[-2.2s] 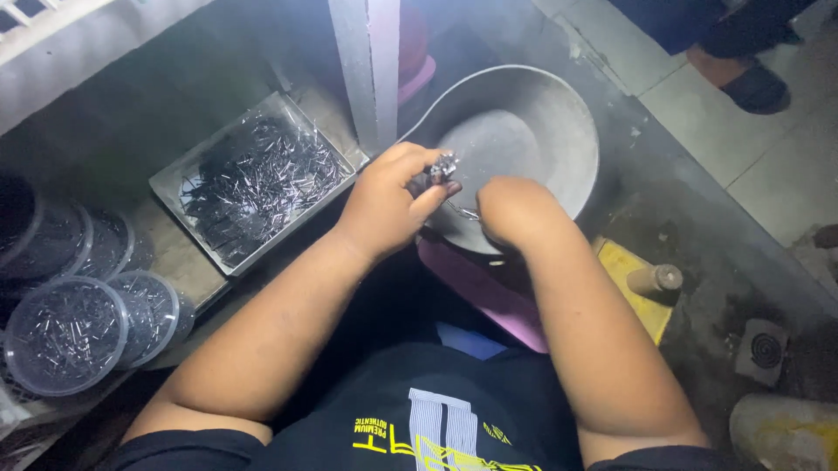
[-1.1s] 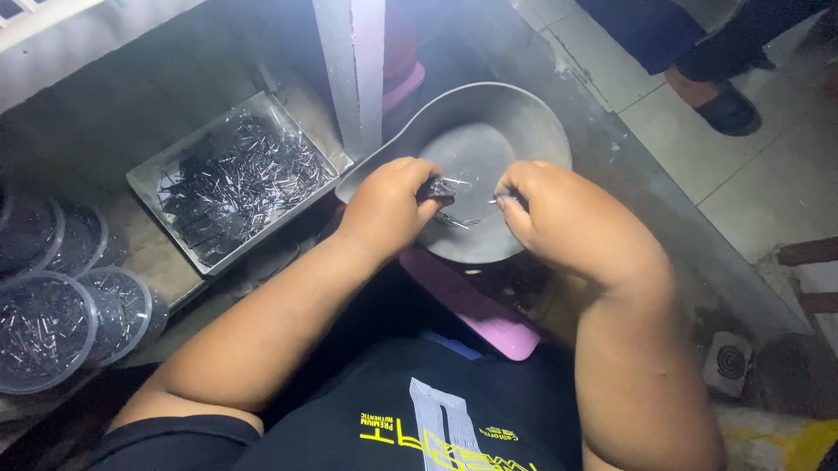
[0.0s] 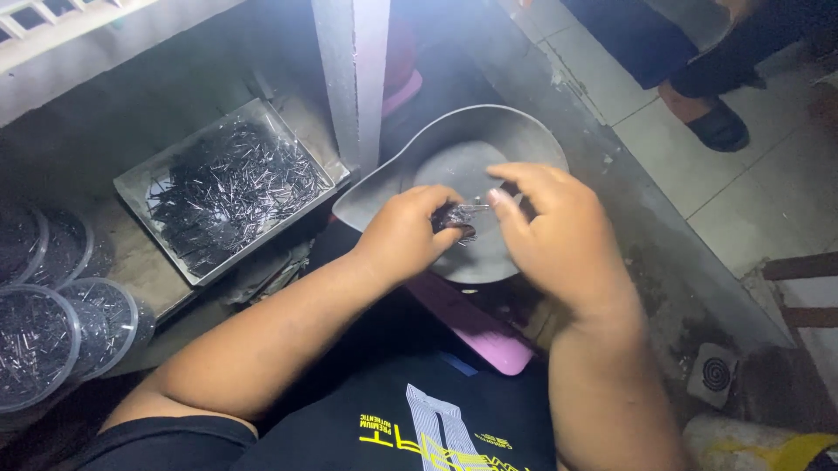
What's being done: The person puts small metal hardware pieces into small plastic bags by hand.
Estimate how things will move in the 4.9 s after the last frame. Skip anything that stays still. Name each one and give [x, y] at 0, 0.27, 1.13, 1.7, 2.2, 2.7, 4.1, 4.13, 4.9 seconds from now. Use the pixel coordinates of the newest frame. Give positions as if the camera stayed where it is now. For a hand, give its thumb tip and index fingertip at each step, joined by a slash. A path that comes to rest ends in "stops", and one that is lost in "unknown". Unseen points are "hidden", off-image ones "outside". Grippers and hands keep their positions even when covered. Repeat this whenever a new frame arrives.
bunch of metal nails: [457, 216] [431, 188] [431, 198] [433, 211] [465, 208] [462, 208] [472, 221] [472, 221] [420, 183]
left hand: [459, 234]/[460, 202] [439, 205]/[442, 177] [432, 211]/[439, 185] [439, 223]/[447, 196] [472, 224]/[476, 197] [469, 221]/[471, 195] [483, 236]/[489, 208] [483, 236]/[489, 208] [428, 197]/[433, 169]
right hand: [496, 189]/[489, 167] [488, 211]/[483, 197] [455, 238]/[454, 244] [485, 201]/[478, 195] [510, 193]/[501, 196] [500, 196]/[502, 195] [518, 189]/[515, 187] [514, 190]/[511, 187] [459, 234]/[459, 226]

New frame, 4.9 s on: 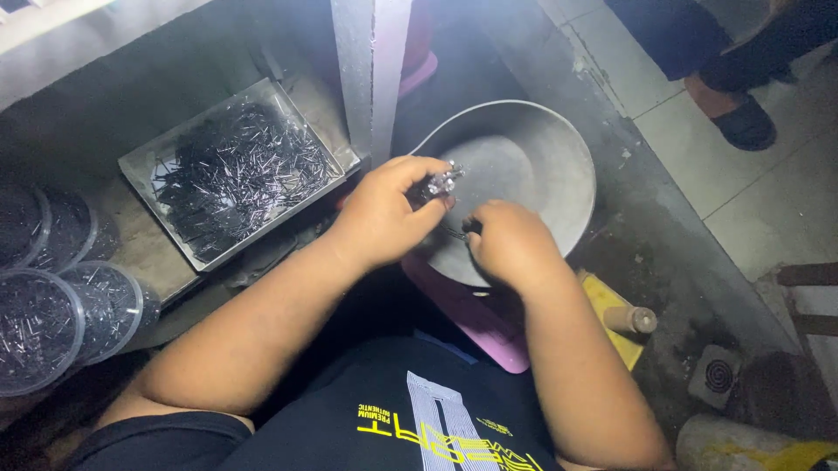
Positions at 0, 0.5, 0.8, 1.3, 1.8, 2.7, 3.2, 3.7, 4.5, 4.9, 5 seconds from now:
bunch of metal nails: [435, 184] [447, 213] [448, 216] [455, 212] [454, 212] [450, 214] [446, 213] [474, 212] [484, 223] [489, 234] [493, 233]
left hand: [442, 200]/[449, 171] [452, 226]/[461, 200] [451, 229]/[463, 202] [457, 230]/[469, 203] [457, 228]/[469, 201] [456, 229]/[462, 202] [451, 228]/[459, 199] [479, 230]/[484, 198] [484, 242]/[494, 210] [485, 244]/[498, 220] [488, 246]/[503, 220]
right hand: [472, 237]/[471, 227] [475, 240]/[468, 245] [478, 233]/[469, 242] [472, 236]/[469, 243] [479, 241]/[475, 245] [472, 233]/[469, 239] [495, 197]/[494, 189] [513, 196]/[513, 198] [510, 226]/[504, 222] [516, 228]/[502, 224] [519, 227]/[508, 221]

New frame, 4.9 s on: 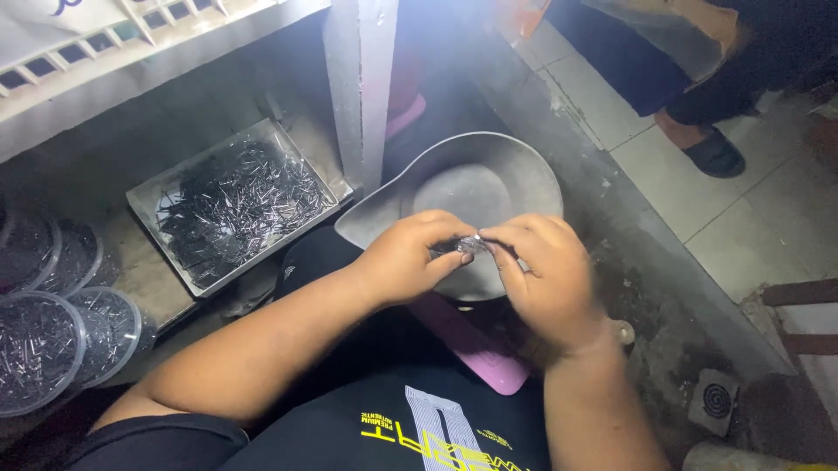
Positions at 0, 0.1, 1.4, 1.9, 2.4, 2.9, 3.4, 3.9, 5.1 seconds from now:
bunch of metal nails: [469, 245] [472, 243] [477, 244] [477, 234] [473, 238] [473, 243] [481, 238] [472, 229] [442, 205]
left hand: [467, 255]/[478, 233] [469, 257]/[482, 233] [475, 251]/[483, 240] [472, 248]/[473, 220] [474, 245]/[478, 226] [487, 255]/[484, 238] [487, 246]/[494, 230] [477, 229]/[489, 207] [448, 218]/[449, 200]
right hand: [491, 236]/[479, 234] [493, 235]/[484, 230] [492, 240]/[486, 236] [471, 250]/[479, 226] [468, 247]/[462, 231] [469, 271]/[459, 233] [463, 260]/[469, 233] [469, 256]/[464, 237] [490, 240]/[499, 216]

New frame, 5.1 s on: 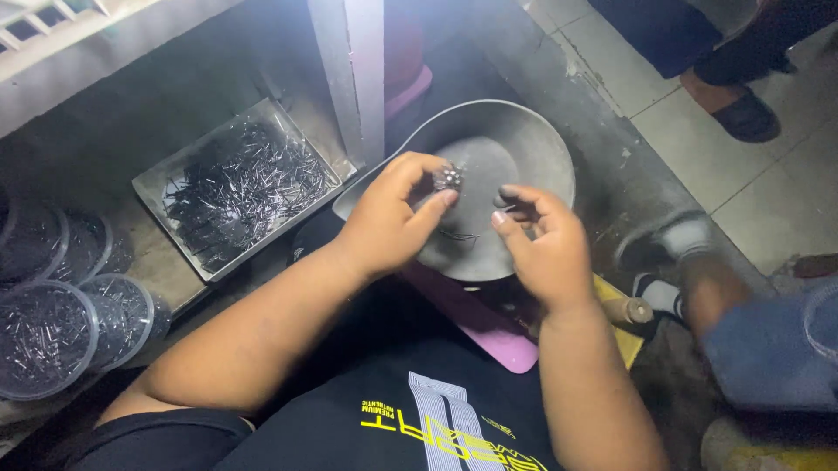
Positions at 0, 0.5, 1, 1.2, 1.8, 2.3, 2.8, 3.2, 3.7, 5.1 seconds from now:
bunch of metal nails: [443, 179] [416, 189] [428, 204] [430, 204] [440, 202] [443, 204] [444, 199] [448, 200] [468, 205] [424, 185]
left hand: [448, 193]/[450, 173] [432, 208]/[427, 172] [435, 217]/[440, 190] [434, 215]/[443, 191] [443, 217]/[451, 195] [444, 218]/[452, 198] [444, 211]/[452, 191] [452, 212]/[459, 192] [467, 220]/[478, 193] [431, 200]/[434, 170]
right hand: [496, 215]/[505, 189] [457, 242]/[458, 234] [461, 236]/[461, 243] [460, 236]/[462, 243] [465, 240]/[462, 244] [464, 240]/[457, 244] [461, 242]/[458, 246] [510, 179]/[501, 181] [499, 183]/[496, 186] [479, 236]/[480, 238]

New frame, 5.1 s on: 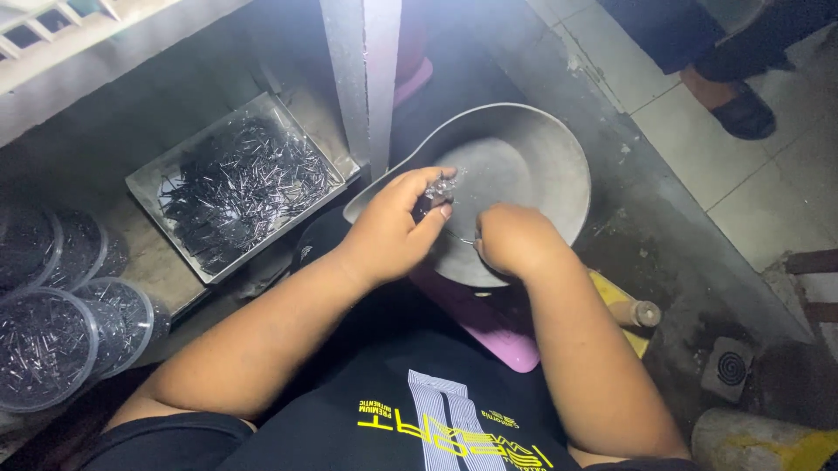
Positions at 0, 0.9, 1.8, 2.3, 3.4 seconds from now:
bunch of metal nails: [437, 191] [445, 199] [455, 202] [466, 207] [432, 193]
left hand: [445, 207]/[447, 176] [451, 210]/[458, 182] [458, 215]/[467, 190] [475, 221]/[479, 192] [437, 211]/[445, 176]
right hand: [488, 241]/[488, 241] [487, 241]/[487, 247] [503, 199]/[491, 193] [487, 195]/[489, 189] [486, 238]/[485, 251]

